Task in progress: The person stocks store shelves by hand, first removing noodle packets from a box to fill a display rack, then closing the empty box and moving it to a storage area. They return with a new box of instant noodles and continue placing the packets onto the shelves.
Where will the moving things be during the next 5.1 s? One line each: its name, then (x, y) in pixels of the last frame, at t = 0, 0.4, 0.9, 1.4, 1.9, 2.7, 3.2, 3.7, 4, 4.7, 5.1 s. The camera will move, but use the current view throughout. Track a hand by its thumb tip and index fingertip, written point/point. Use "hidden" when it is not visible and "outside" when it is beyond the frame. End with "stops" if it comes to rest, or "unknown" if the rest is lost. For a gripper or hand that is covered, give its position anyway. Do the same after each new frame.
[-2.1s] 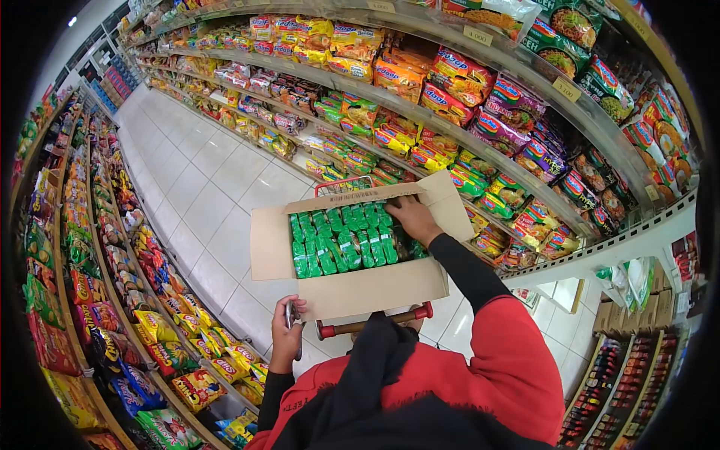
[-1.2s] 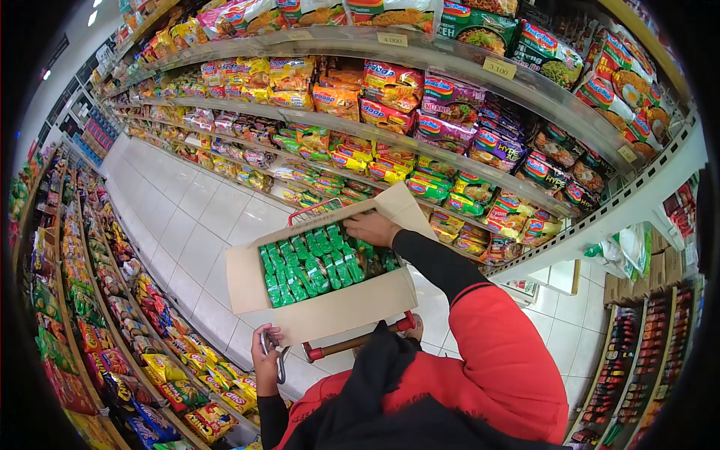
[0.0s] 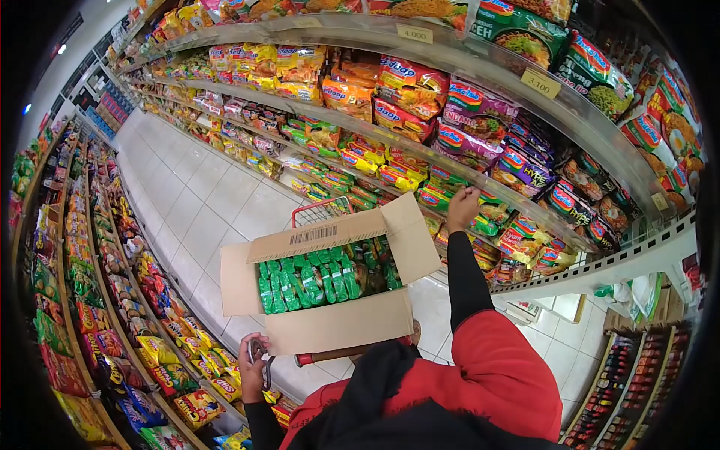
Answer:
green instant noodle packet: hidden hidden hidden hidden (356, 280) (465, 191) (457, 191) (450, 186) (450, 196) (448, 189) (448, 189)
left hand: (265, 361)/(258, 335) (264, 362)/(258, 335) (263, 363)/(259, 334) (264, 363)/(260, 335) (264, 362)/(261, 336) (263, 364)/(258, 335) (264, 362)/(258, 334) (260, 362)/(243, 334) (267, 361)/(242, 334) (256, 360)/(239, 332) (265, 359)/(257, 332)
right hand: (461, 187)/(468, 190) (457, 179)/(466, 184) (460, 191)/(468, 200) (362, 275)/(355, 273) (367, 278)/(358, 277) (451, 192)/(472, 194) (449, 199)/(455, 185) (436, 202)/(440, 183) (436, 213)/(439, 196) (449, 231)/(457, 216) (373, 270)/(370, 265)

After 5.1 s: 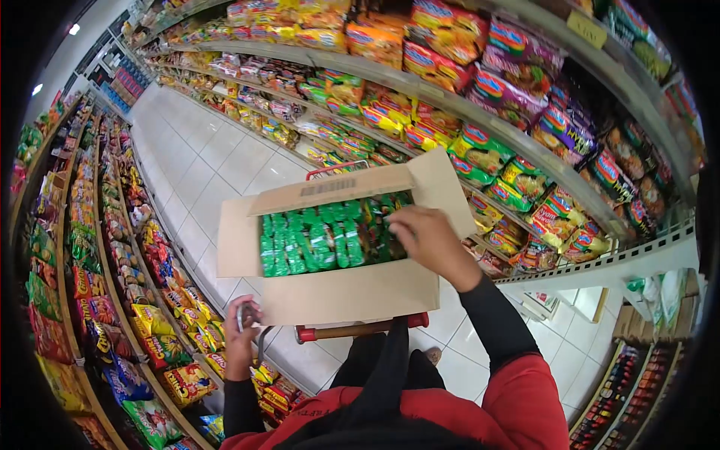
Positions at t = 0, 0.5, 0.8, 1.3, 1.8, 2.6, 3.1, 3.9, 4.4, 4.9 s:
green instant noodle packet: hidden (355, 221) (356, 223) (516, 241) (518, 196) (515, 186) (514, 186) (510, 186) (509, 185) (521, 185)
left hand: (257, 332)/(250, 299) (226, 303)/(222, 273) (203, 293)/(191, 272) (496, 238)/(495, 227) (511, 193)/(503, 176) (519, 166)/(515, 167) (511, 178)/(508, 177) (530, 237)/(526, 234) (333, 245)/(328, 237) (359, 232)/(377, 196)
right hand: (398, 227)/(395, 222) (346, 237)/(363, 228) (365, 230)/(380, 204) (547, 273)/(542, 263) (535, 217)/(544, 213) (536, 180)/(534, 176) (541, 176)/(538, 173) (542, 174)/(543, 171) (542, 178)/(537, 176) (528, 212)/(525, 212)

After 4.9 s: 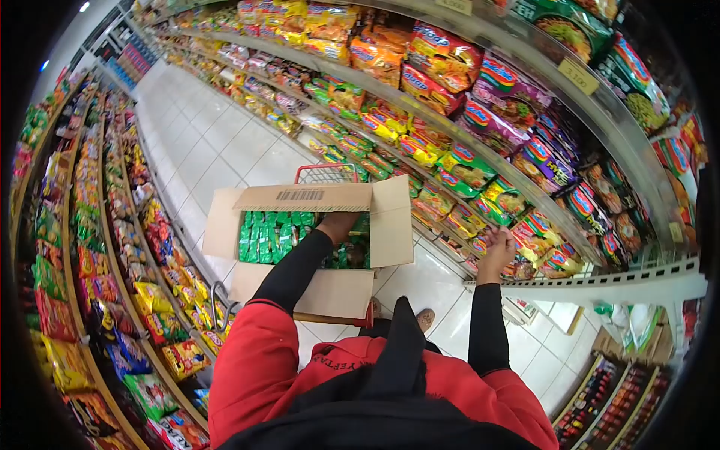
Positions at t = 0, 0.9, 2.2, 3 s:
green instant noodle packet: (358, 225) (516, 225) (514, 198) (506, 198)
left hand: (348, 232)/(367, 201) (498, 213)/(507, 206) (497, 220)/(508, 207) (488, 216)/(495, 209)
right hand: (505, 229)/(502, 228) (510, 248)/(525, 227) (513, 211)/(520, 195) (510, 212)/(511, 205)

